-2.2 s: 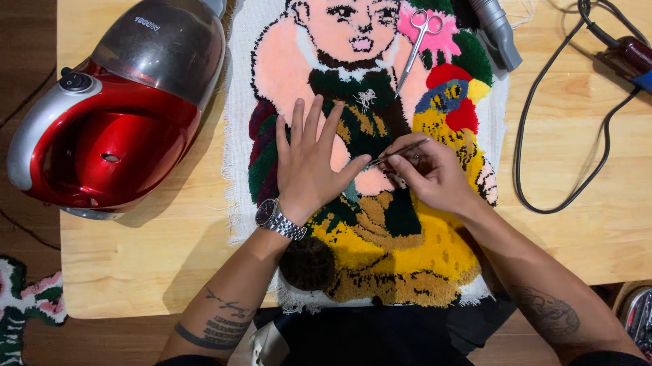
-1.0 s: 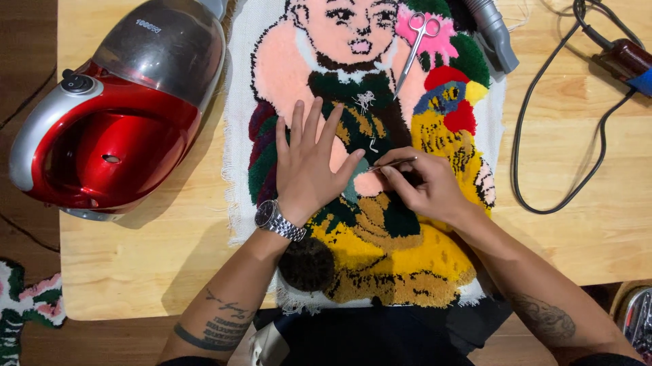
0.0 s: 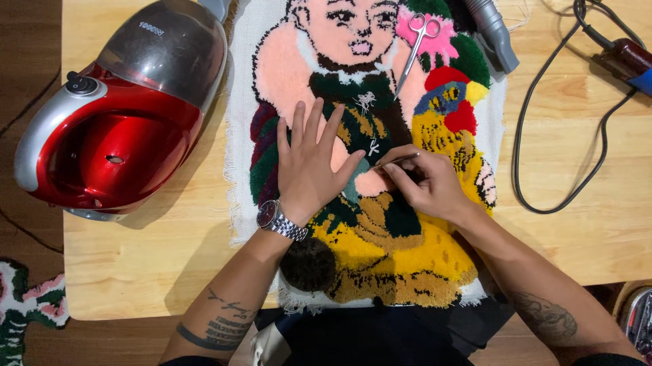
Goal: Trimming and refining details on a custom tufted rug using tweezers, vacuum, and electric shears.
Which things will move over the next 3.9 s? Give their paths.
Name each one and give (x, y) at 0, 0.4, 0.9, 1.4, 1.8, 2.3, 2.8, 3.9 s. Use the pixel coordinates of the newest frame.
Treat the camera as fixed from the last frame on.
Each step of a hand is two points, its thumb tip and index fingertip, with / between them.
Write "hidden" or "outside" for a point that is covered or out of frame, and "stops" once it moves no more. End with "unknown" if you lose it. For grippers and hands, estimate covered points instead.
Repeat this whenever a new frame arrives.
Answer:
metal tweezers: (395, 162) (398, 160) (406, 148) (398, 159) (394, 162) (396, 161) (415, 141) (394, 161)
right hand: (389, 166)/(384, 160) (390, 164)/(384, 158) (394, 152)/(390, 147) (390, 164)/(384, 158) (391, 165)/(383, 160) (391, 167)/(386, 159) (402, 149)/(397, 145) (389, 166)/(384, 160)

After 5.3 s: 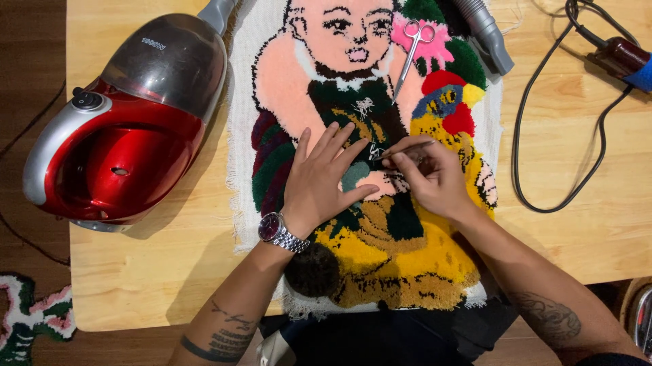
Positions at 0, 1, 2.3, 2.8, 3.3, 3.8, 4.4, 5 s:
metal tweezers: (405, 150) (439, 137) (398, 168) (395, 166) (396, 159) (399, 164) (423, 137) (435, 130)
left hand: (378, 188)/(366, 139) (375, 123)/(371, 96) (372, 160)/(355, 117) (371, 161)/(356, 118) (371, 161)/(356, 118) (370, 161)/(357, 118) (364, 156)/(356, 120) (376, 157)/(366, 120)
right hand: (392, 155)/(386, 148) (430, 144)/(430, 133) (393, 172)/(385, 169) (392, 169)/(386, 163) (391, 166)/(383, 162) (394, 169)/(388, 163) (410, 141)/(408, 133) (437, 127)/(430, 123)

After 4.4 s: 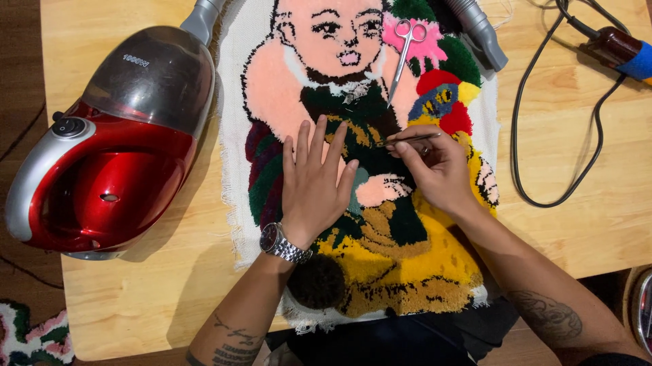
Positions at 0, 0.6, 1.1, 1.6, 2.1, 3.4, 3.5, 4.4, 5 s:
metal tweezers: (413, 139) (425, 131) (432, 129) (433, 126) (430, 127) (415, 147) (415, 147) (400, 169) (389, 177)
left hand: (354, 162)/(343, 126) (366, 163)/(353, 126) (383, 141)/(365, 108) (370, 168)/(344, 125) (396, 207)/(348, 123) (369, 168)/(338, 109) (364, 159)/(335, 104) (368, 168)/(336, 106) (368, 168)/(335, 106)
right hand: (400, 144)/(398, 136) (427, 128)/(419, 124) (434, 126)/(428, 123) (435, 124)/(426, 121) (435, 124)/(426, 120) (411, 152)/(408, 141) (412, 153)/(411, 137) (392, 174)/(392, 165) (387, 180)/(381, 175)

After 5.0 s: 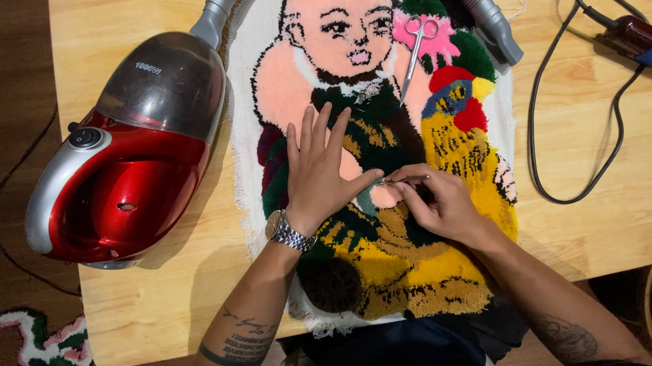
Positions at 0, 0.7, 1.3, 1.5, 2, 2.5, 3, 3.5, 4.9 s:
metal tweezers: (403, 180) (415, 168) (415, 170) (406, 181) (407, 179) (420, 167) (407, 156) (394, 115) (407, 176)
left hand: (381, 171)/(347, 110) (383, 172)/(346, 109) (381, 172)/(347, 110) (381, 172)/(347, 109) (380, 173)/(346, 111) (382, 172)/(348, 111) (371, 181)/(360, 126) (386, 181)/(354, 118) (372, 176)/(350, 118)
right hand: (402, 183)/(395, 178) (409, 171)/(408, 167) (407, 174)/(405, 168) (403, 185)/(397, 177) (402, 184)/(396, 177) (413, 174)/(411, 168) (414, 160)/(420, 168) (384, 122)/(409, 122) (402, 180)/(395, 176)

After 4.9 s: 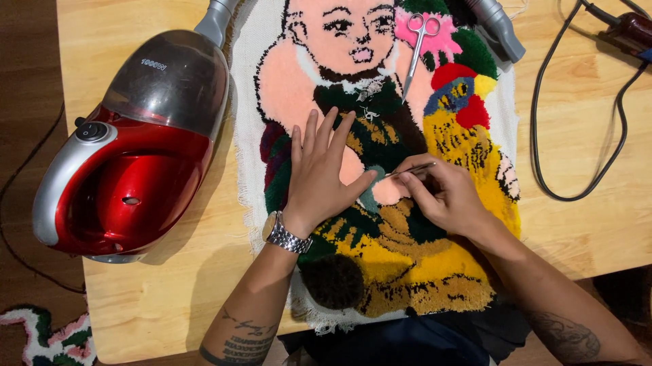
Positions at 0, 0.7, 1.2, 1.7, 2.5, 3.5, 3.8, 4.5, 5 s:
metal tweezers: (410, 171) (406, 181) (408, 175) (405, 180) (421, 154) (454, 112) (455, 115) (427, 169) (427, 169)
gray vacuum hose with nozzle: (499, 26) (499, 26) (499, 26) (499, 26) (499, 26) (499, 26) (499, 26) (499, 26) (474, 37)
left hand: (375, 171)/(353, 113) (380, 179)/(355, 113) (377, 183)/(354, 114) (375, 183)/(354, 114) (376, 181)/(355, 113) (384, 120)/(377, 116) (395, 123)/(393, 113) (325, 117)/(303, 105) (150, 153)/(108, 132)
right hand: (405, 175)/(398, 171) (405, 182)/(395, 181) (407, 177)/(399, 175) (405, 180)/(397, 179) (416, 162)/(413, 157) (448, 112)/(444, 104) (450, 113)/(445, 106) (437, 125)/(451, 112) (462, 31)/(469, 33)

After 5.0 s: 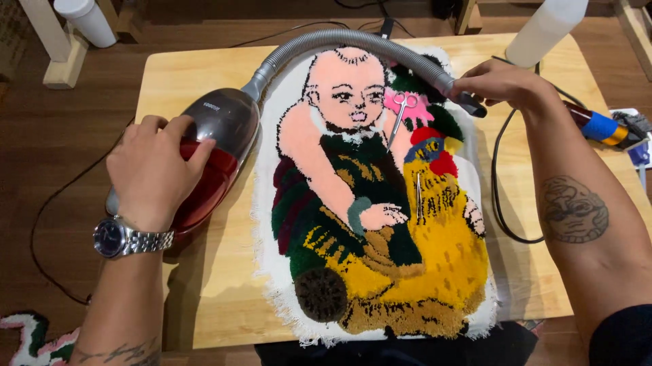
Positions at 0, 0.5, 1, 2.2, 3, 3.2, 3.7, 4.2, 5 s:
gray vacuum hose with nozzle: (461, 97) (398, 69) (394, 76) (360, 90) (371, 153) (367, 175) (370, 188) (378, 178) (394, 128)
left hand: (210, 141)/(183, 122) (205, 149)/(188, 113) (194, 131)/(176, 103) (195, 136)/(168, 109) (193, 136)/(168, 110) (192, 135)/(169, 109) (192, 134)/(166, 107) (195, 135)/(167, 108) (196, 140)/(158, 103)
right hand: (451, 92)/(457, 96) (399, 58)/(401, 52) (393, 69)/(396, 57) (361, 90)/(362, 76) (376, 157)/(373, 144) (374, 174)/(371, 161) (375, 197)/(375, 181) (385, 183)/(385, 163) (396, 125)/(393, 106)

